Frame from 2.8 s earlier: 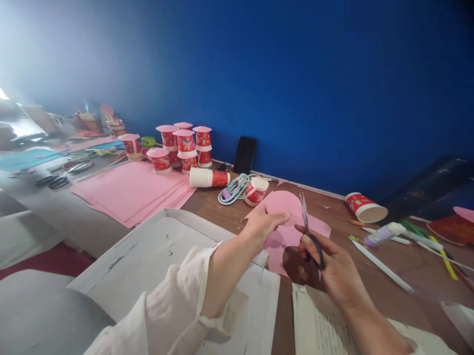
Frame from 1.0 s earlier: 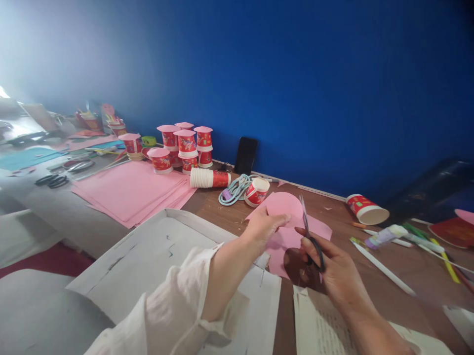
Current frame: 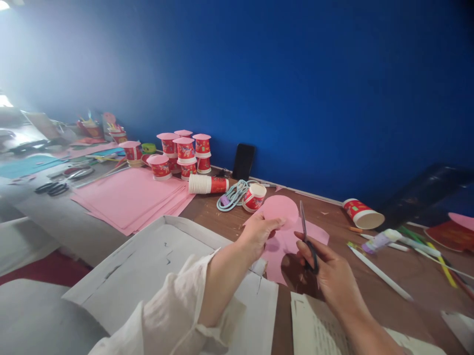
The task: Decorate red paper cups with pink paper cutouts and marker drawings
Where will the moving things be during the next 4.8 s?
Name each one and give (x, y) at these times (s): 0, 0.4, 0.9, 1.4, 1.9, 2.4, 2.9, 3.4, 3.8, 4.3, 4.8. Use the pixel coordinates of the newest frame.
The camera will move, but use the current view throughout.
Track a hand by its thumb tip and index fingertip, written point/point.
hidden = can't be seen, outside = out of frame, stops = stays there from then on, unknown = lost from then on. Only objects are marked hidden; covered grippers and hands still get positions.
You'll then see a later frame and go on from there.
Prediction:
black-handled scissors: (306, 238) (306, 238) (318, 236) (332, 226) (311, 235) stops
right hand: (297, 241)/(295, 235) (297, 241)/(295, 234) (307, 239)/(306, 229) (315, 232)/(315, 220) (304, 239)/(299, 230) stops

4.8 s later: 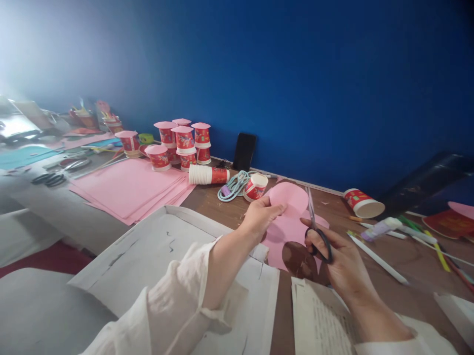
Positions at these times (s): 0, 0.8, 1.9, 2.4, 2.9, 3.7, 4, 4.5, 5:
right hand: (306, 230)/(301, 222) (307, 229)/(302, 221) (307, 229)/(301, 226) (307, 229)/(302, 231) (308, 229)/(304, 235) (308, 229)/(303, 222) stops

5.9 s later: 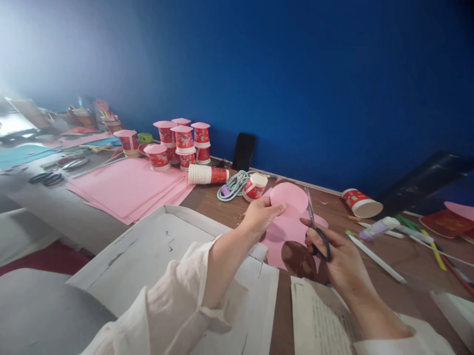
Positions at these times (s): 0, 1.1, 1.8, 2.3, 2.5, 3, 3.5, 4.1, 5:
black-handled scissors: (314, 225) (313, 225) (313, 224) (321, 205) (314, 216) (305, 221) stops
left hand: (290, 204)/(285, 206) (288, 204)/(285, 205) (288, 204)/(285, 206) (284, 201)/(280, 204) (285, 200)/(280, 203) (286, 204)/(280, 201) (282, 197)/(275, 200) (283, 198)/(274, 201) (284, 201)/(277, 203)
right hand: (307, 228)/(302, 221) (307, 229)/(302, 224) (305, 229)/(302, 222) (309, 205)/(321, 205) (306, 221)/(318, 231) (303, 224)/(295, 218) stops

